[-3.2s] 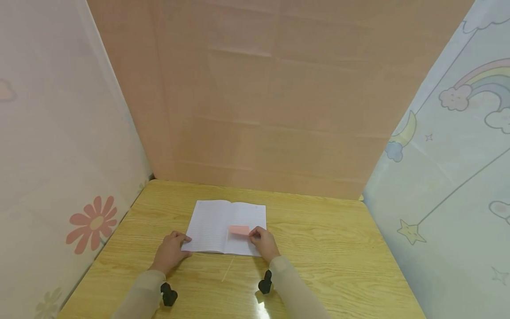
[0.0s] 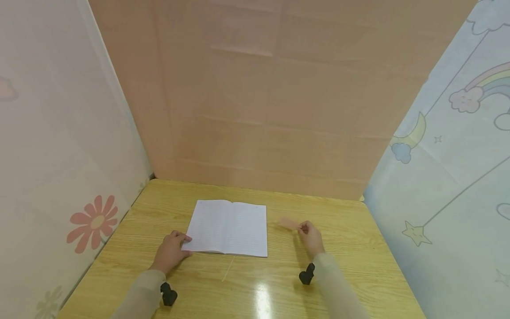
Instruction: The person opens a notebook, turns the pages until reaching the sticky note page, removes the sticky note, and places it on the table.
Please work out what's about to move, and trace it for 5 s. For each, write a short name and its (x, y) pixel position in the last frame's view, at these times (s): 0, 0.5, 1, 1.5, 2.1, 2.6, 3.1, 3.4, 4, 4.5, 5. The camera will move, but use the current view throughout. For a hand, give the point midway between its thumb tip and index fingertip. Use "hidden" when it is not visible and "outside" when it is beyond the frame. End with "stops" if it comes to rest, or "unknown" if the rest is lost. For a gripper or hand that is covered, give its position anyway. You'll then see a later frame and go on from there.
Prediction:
pink sticky note: (289, 223) (282, 232) (282, 235) stops
left hand: (192, 251) (192, 251) (192, 251) (192, 251) (192, 251) (192, 251) (192, 251) (193, 248) (183, 229) stops
right hand: (303, 231) (297, 241) (293, 248) (293, 250) (289, 241) (270, 239) (267, 252) stops

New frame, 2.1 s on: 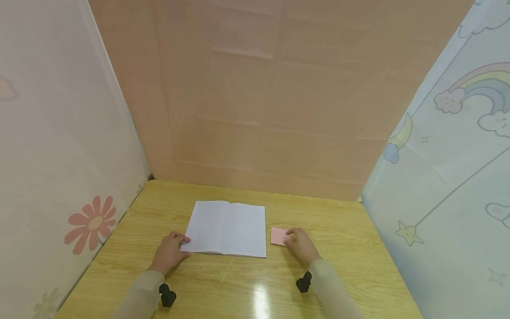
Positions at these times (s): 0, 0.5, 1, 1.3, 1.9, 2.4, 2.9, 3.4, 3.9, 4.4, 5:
left hand: (191, 252) (191, 252) (191, 252) (192, 249) (183, 229) (182, 229) (184, 231) (195, 233) (201, 232) stops
right hand: (288, 241) (269, 239) (266, 252) stops

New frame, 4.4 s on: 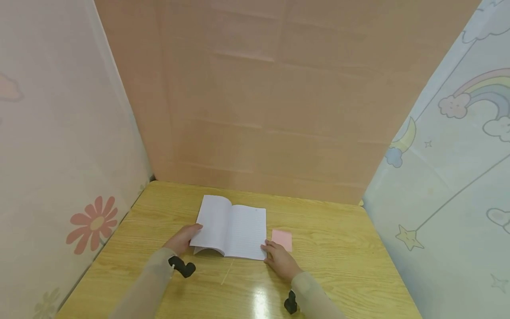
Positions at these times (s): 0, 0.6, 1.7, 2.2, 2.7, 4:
notebook with light blue cover: (229, 229) (229, 229) (228, 229) (234, 228) (244, 230) hidden
left hand: (205, 231) (205, 232) (194, 224) (211, 216) (230, 214) unknown

